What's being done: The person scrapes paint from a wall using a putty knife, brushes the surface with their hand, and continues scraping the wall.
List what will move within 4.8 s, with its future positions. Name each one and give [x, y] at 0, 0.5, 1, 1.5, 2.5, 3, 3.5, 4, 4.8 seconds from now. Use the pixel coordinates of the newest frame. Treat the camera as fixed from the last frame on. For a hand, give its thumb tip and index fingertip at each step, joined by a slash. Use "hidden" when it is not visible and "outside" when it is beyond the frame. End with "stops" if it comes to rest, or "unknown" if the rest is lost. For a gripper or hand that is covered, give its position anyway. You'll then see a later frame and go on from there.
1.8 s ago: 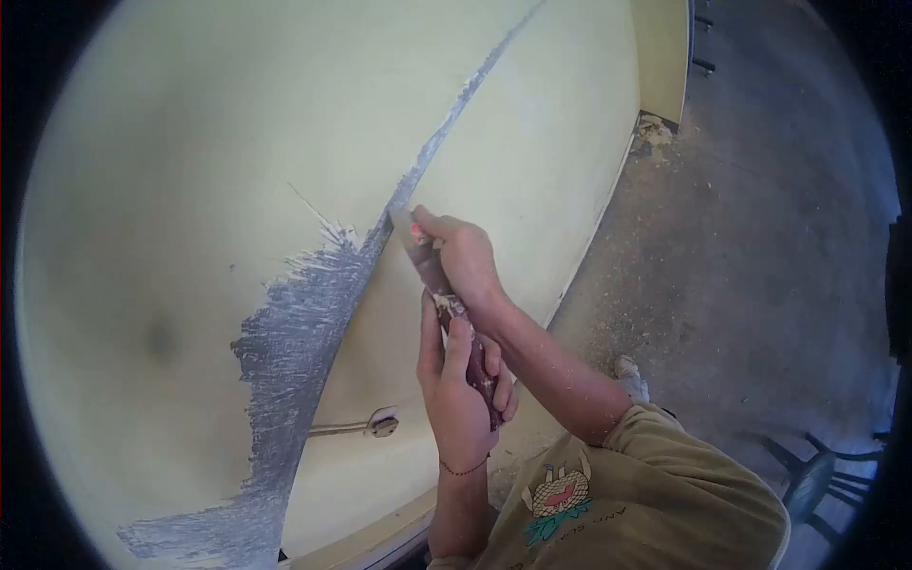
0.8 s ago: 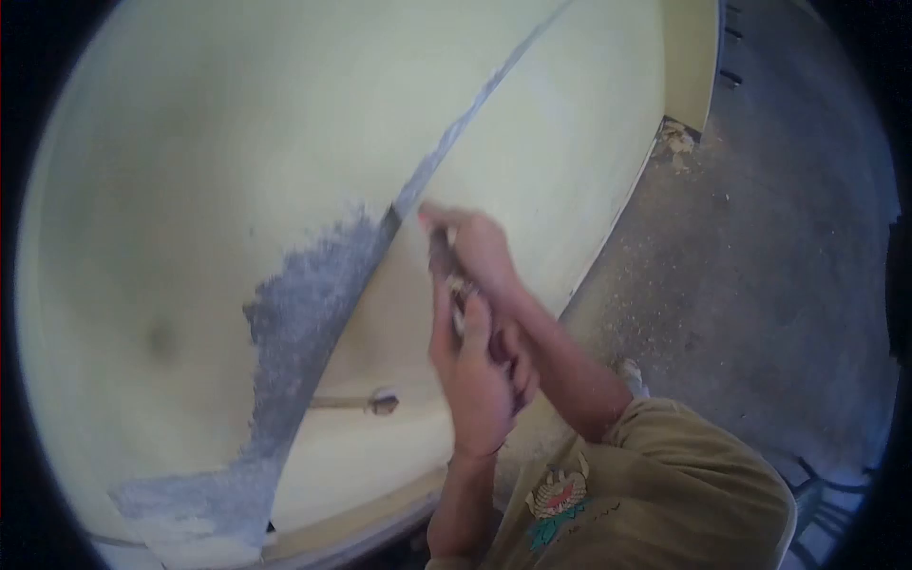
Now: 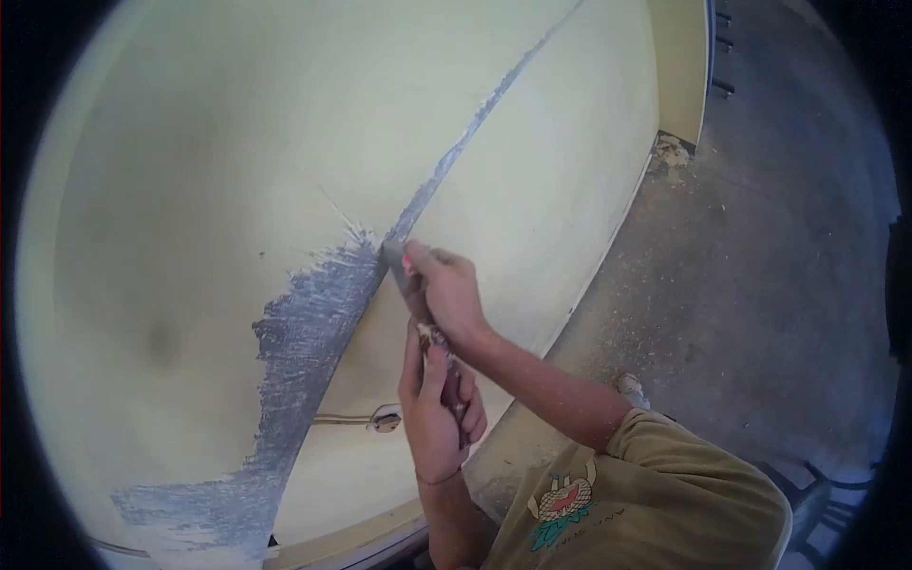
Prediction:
putty knife with dark red handle: [426, 328] [420, 348] [473, 273] [595, 279] [468, 302] [477, 293] [507, 310] [481, 264] [485, 203]
left hand: [435, 345]/[433, 316] [420, 368]/[420, 338] [481, 294]/[481, 266] [562, 403]/[558, 354] [514, 284]/[499, 298] [517, 274]/[496, 292] [531, 310]/[525, 308] [437, 245]/[474, 236] [431, 207]/[476, 195]
right hand: [414, 243]/[406, 273] [410, 263]/[401, 291] [463, 221]/[462, 247] [588, 318]/[590, 300] [509, 320]/[500, 317] [521, 314]/[514, 316] [550, 332]/[549, 322] [535, 287]/[530, 272] [554, 214]/[526, 184]

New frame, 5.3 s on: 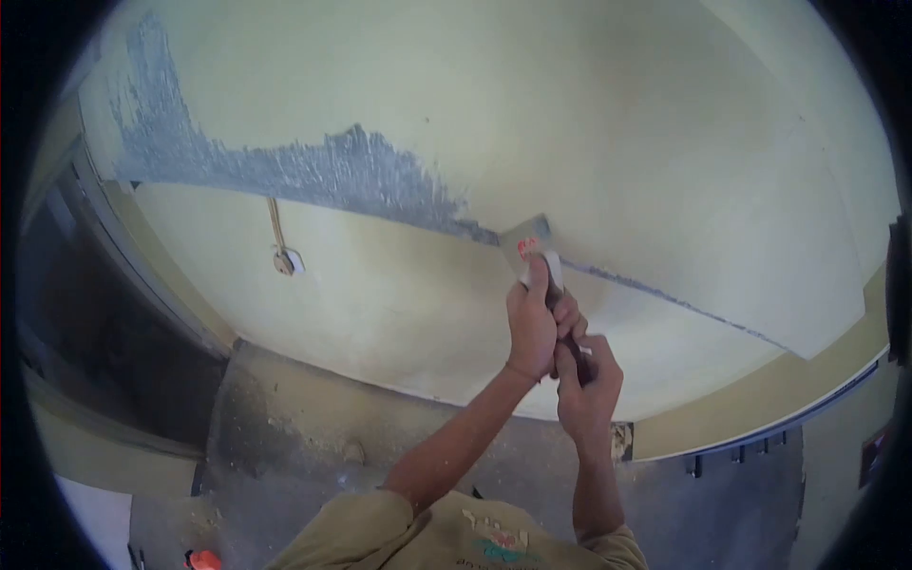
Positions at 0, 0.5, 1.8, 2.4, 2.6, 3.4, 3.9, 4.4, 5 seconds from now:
putty knife with dark red handle: [550, 295] [532, 302] [489, 306] [491, 311] [492, 307] [498, 298] [495, 317] [484, 301] [482, 270]
left hand: [531, 253]/[552, 289] [514, 254]/[533, 294] [485, 258]/[497, 292] [483, 258]/[498, 284] [486, 256]/[498, 287] [492, 242]/[499, 285] [492, 256]/[494, 306] [481, 248]/[490, 287] [466, 207]/[482, 264]
right hand: [561, 345]/[564, 347] [534, 355]/[541, 353] [483, 357]/[493, 360] [478, 355]/[485, 361] [481, 354]/[488, 360] [490, 348]/[495, 346] [482, 359]/[489, 363] [478, 352]/[483, 352] [476, 337]/[483, 335]

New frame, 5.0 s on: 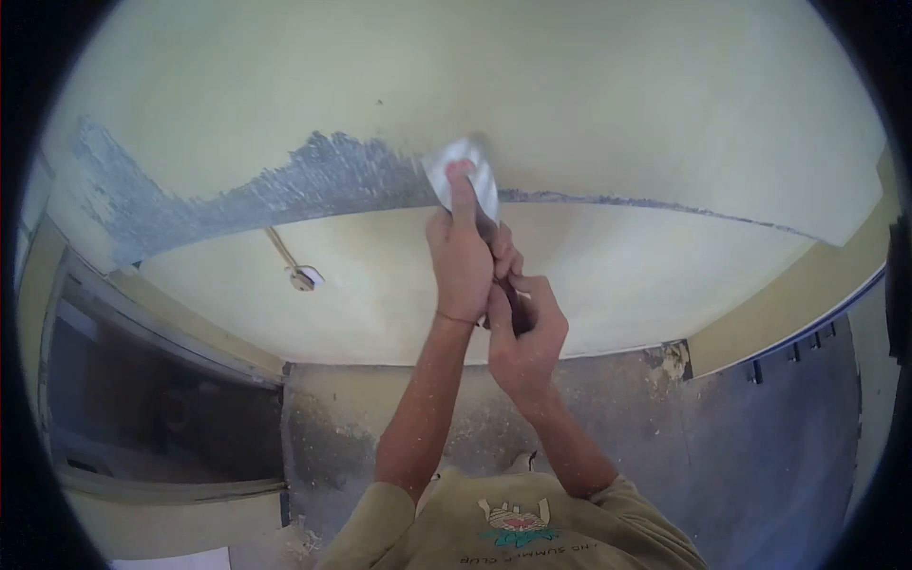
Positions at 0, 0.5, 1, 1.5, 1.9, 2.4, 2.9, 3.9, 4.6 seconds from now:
putty knife with dark red handle: [486, 232] [463, 278] [458, 267] [443, 275] [468, 295] [492, 290] [570, 426] [611, 505] [574, 525]
left hand: [448, 175]/[483, 227] [455, 234]/[468, 266] [453, 217]/[464, 249] [447, 238]/[454, 252] [472, 298]/[473, 300] [474, 336]/[476, 331] [377, 463]/[385, 467] [430, 516]/[428, 511] [370, 494]/[376, 494]
right hand: [500, 301]/[506, 297] [479, 325]/[474, 320] [461, 306]/[456, 315] [454, 321]/[452, 326] [493, 256]/[481, 269] [512, 246]/[499, 244] [572, 499]/[575, 492] [605, 480]/[602, 487] [571, 501]/[580, 498]

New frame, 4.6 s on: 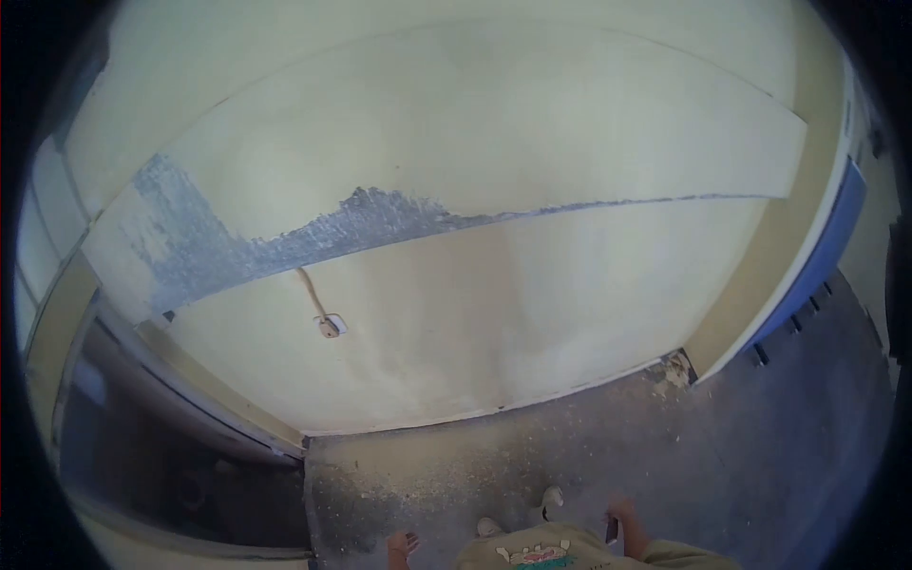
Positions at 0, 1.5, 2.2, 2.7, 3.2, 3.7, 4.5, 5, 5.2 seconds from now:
putty knife with dark red handle: [613, 527] [474, 276] [474, 268] [477, 263] [478, 266] [482, 265] [479, 263] [487, 266] [488, 263]
left hand: [403, 529]/[409, 529] [474, 298]/[482, 309] [476, 292]/[481, 311] [482, 289]/[491, 305] [481, 290]/[492, 307] [488, 290]/[501, 307] [485, 284]/[500, 301] [491, 285]/[507, 303] [494, 282]/[510, 302]
right hand: [604, 505]/[612, 501] [478, 231]/[473, 240] [478, 222]/[469, 233] [480, 215]/[473, 229] [477, 219]/[474, 232] [476, 221]/[476, 233] [470, 215]/[471, 229] [476, 220]/[476, 234] [476, 220]/[479, 235]

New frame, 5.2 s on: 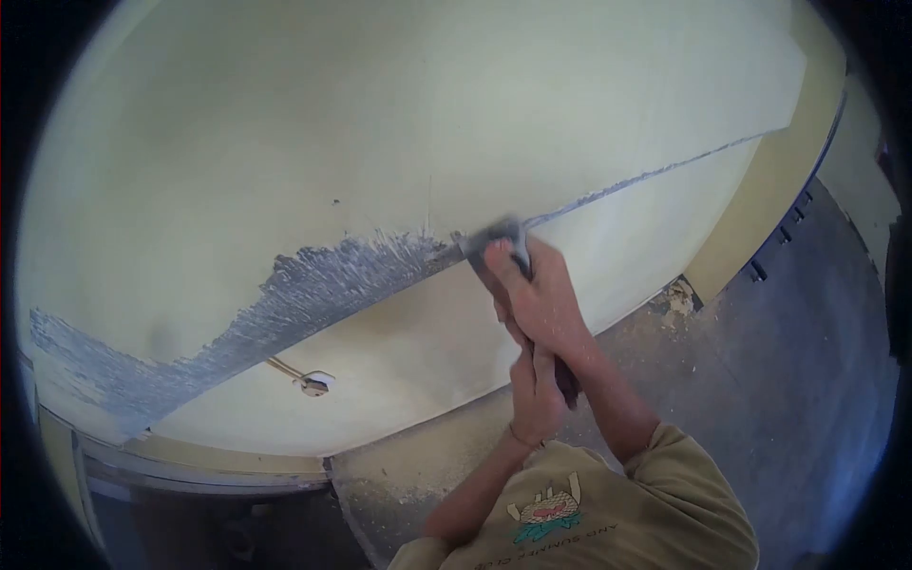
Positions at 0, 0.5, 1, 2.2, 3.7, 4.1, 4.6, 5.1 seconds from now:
putty knife with dark red handle: [524, 312] [513, 316] [503, 321] [489, 326] [465, 338] [466, 331] [469, 339] [460, 344]
left hand: [539, 338]/[561, 353] [527, 342]/[551, 357] [511, 346]/[541, 365] [497, 351]/[527, 364] [473, 355]/[511, 377] [473, 348]/[516, 372] [478, 357]/[524, 376] [461, 357]/[508, 376]
right hand: [495, 251]/[502, 271] [483, 250]/[486, 271] [470, 251]/[474, 271] [451, 264]/[457, 283] [422, 264]/[428, 288] [424, 258]/[427, 276] [424, 262]/[433, 285] [403, 264]/[416, 287]

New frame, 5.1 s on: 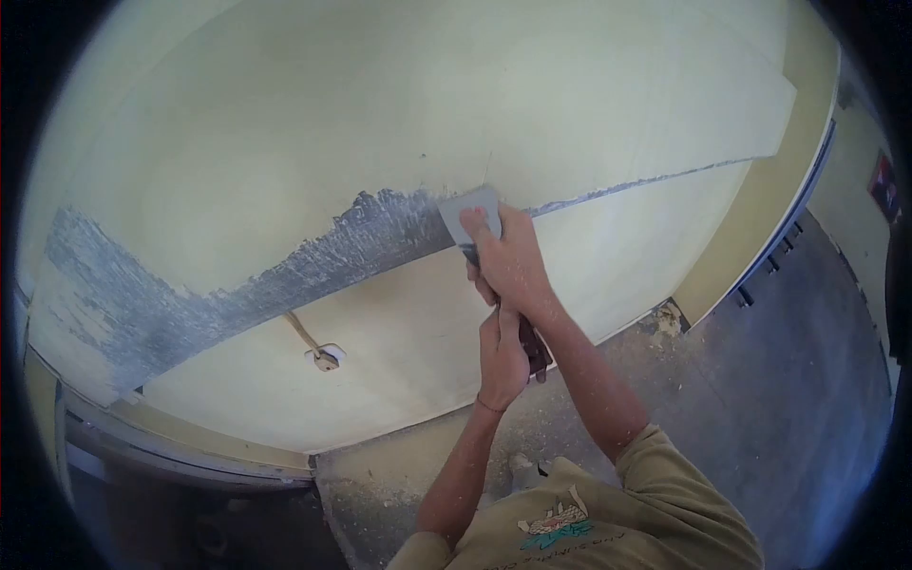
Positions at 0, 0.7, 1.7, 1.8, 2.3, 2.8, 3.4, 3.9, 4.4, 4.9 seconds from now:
putty knife with dark red handle: [500, 284] [524, 385] hidden hidden hidden [613, 566] [636, 538] [565, 434] [495, 324] [493, 287]
left hand: [500, 297]/[533, 323] [512, 405]/[524, 402] [518, 533]/[513, 531] outside outside outside/[637, 566] [563, 557]/[547, 546] [546, 472]/[550, 471] [492, 367]/[490, 348] [487, 333]/[481, 290]
right hand: [467, 209]/[470, 233] [495, 350]/[500, 351] [656, 553]/[657, 554] [654, 560]/[655, 562] [620, 550]/[620, 555] [613, 545]/[620, 546] [635, 534]/[631, 532] [588, 397]/[568, 399] [524, 269]/[508, 270] [521, 226]/[508, 239]

